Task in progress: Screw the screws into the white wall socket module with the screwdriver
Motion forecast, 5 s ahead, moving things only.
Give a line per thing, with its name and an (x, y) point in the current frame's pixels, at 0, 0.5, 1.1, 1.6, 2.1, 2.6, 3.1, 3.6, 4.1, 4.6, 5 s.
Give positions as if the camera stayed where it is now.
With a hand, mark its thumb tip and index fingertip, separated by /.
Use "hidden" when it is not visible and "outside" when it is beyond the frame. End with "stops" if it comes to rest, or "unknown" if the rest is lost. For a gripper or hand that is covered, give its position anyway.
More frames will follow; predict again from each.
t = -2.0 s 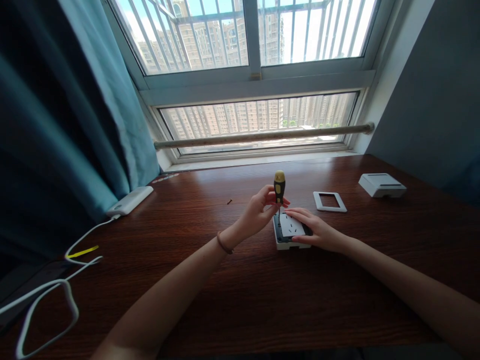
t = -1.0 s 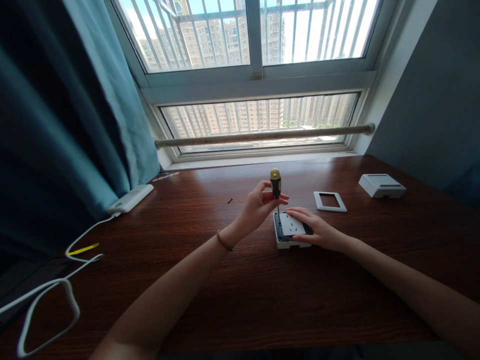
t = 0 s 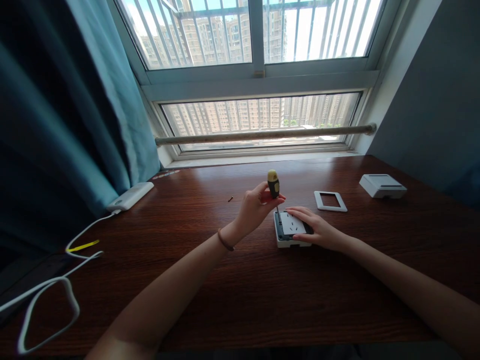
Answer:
yellow and black screwdriver: (275, 191) (273, 194) (272, 193) (293, 201) (275, 191) (280, 192) (282, 192) (284, 193) (301, 216) (313, 204) (310, 206)
left hand: (285, 202)/(280, 190) (287, 200)/(282, 196) (284, 202)/(274, 197) (295, 211)/(291, 200) (284, 200)/(278, 194) (284, 203)/(281, 196) (285, 204)/(288, 195) (279, 200)/(280, 191) (289, 220)/(301, 212) (240, 196)/(237, 188) (231, 198)/(231, 199)
right hand: (295, 239)/(286, 211) (295, 239)/(286, 211) (295, 240)/(286, 211) (295, 239)/(286, 212) (295, 239)/(286, 211) (295, 239)/(286, 211) (295, 239)/(286, 211) (300, 232)/(294, 203) (304, 223)/(298, 210) (313, 207)/(315, 205) (312, 210)/(314, 208)

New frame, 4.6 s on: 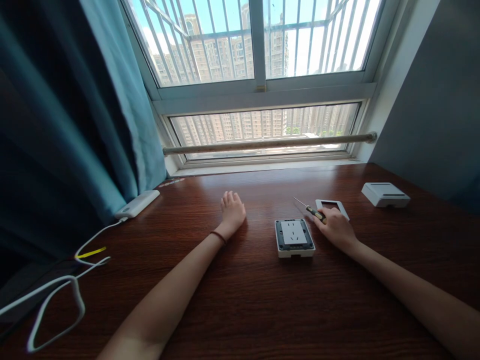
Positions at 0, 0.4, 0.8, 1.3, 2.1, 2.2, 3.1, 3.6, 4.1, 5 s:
yellow and black screwdriver: (314, 213) (311, 214) (311, 214) (310, 215) (307, 212) (307, 212) (310, 216) (330, 184) (333, 191) (327, 191)
small dark screw: hidden hidden hidden (257, 206) (300, 228) (301, 231) (297, 229) (301, 221) (302, 226) (307, 226)
left hand: (242, 204)/(239, 196) (233, 206)/(233, 207) (232, 206)/(234, 207) (258, 206)/(258, 206) (297, 231)/(298, 229) (300, 235)/(300, 234) (295, 230)/(297, 230) (303, 221)/(304, 220) (302, 226)/(303, 226) (306, 230)/(306, 230)
right hand: (315, 216)/(317, 214) (314, 219)/(315, 217) (313, 219)/(316, 217) (312, 221)/(315, 216) (304, 232)/(302, 229) (303, 235)/(303, 234) (312, 223)/(310, 215) (339, 178)/(345, 174) (346, 162)/(341, 176) (327, 172)/(328, 180)

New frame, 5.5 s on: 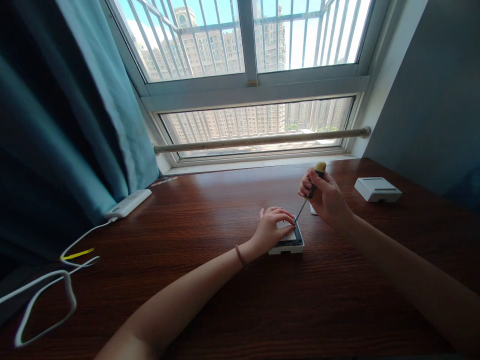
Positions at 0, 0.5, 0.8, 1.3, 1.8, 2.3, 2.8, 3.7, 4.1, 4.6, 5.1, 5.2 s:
yellow and black screwdriver: (312, 188) (309, 191) (308, 192) (307, 193) (307, 191) (300, 195) stops
left hand: (295, 227)/(295, 227) (296, 228)/(295, 229) (296, 228)/(295, 229) (295, 228)/(297, 224) (292, 245)/(286, 207) (285, 253)/(279, 215) stops
right hand: (309, 171)/(312, 179) (305, 175)/(308, 181) (302, 178)/(306, 181) (301, 179)/(305, 181) (303, 177)/(305, 182) (309, 175)/(293, 179) (297, 190)/(294, 170) (295, 191)/(295, 168) (298, 191)/(292, 166) (303, 181)/(293, 169) stops

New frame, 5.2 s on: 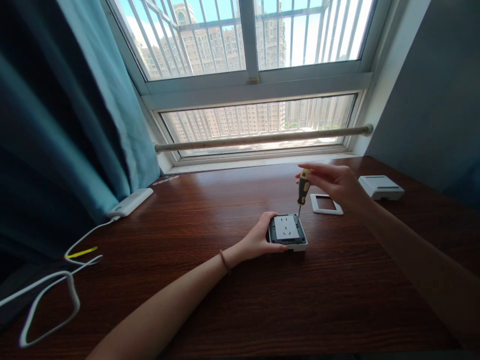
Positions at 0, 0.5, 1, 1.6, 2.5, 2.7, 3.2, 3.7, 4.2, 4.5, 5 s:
right hand: (306, 178)/(298, 165) (303, 184)/(296, 165) (295, 201)/(301, 187) (305, 188)/(294, 167) (303, 186)/(292, 170) (306, 185)/(296, 172) (304, 188)/(293, 168) (303, 190)/(293, 173) (300, 188)/(296, 175) (303, 190)/(301, 180) (304, 191)/(293, 174)

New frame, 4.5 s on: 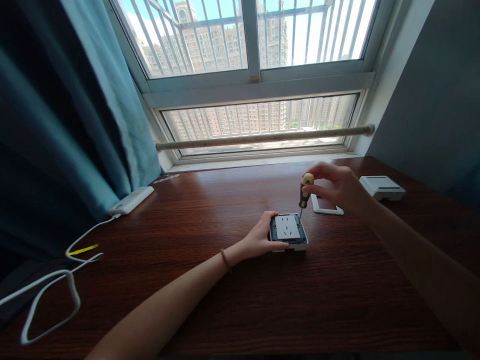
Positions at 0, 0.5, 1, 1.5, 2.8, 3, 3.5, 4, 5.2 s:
yellow and black screwdriver: (305, 196) (303, 196) (305, 197) (304, 197) (299, 189) (292, 190) stops
left hand: (288, 248)/(282, 215) (288, 247)/(280, 214) (289, 246)/(283, 215) (289, 247)/(283, 215) (308, 200)/(301, 187) (302, 201)/(295, 191) (298, 197)/(296, 184) (298, 199)/(291, 191) (300, 199)/(295, 190)
right hand: (304, 189)/(303, 179) (306, 190)/(295, 174) (298, 196)/(301, 180) (299, 195)/(301, 180) (297, 201)/(305, 188) (306, 249)/(302, 203) (305, 246)/(300, 208) (304, 245)/(297, 209) (304, 246)/(296, 210)

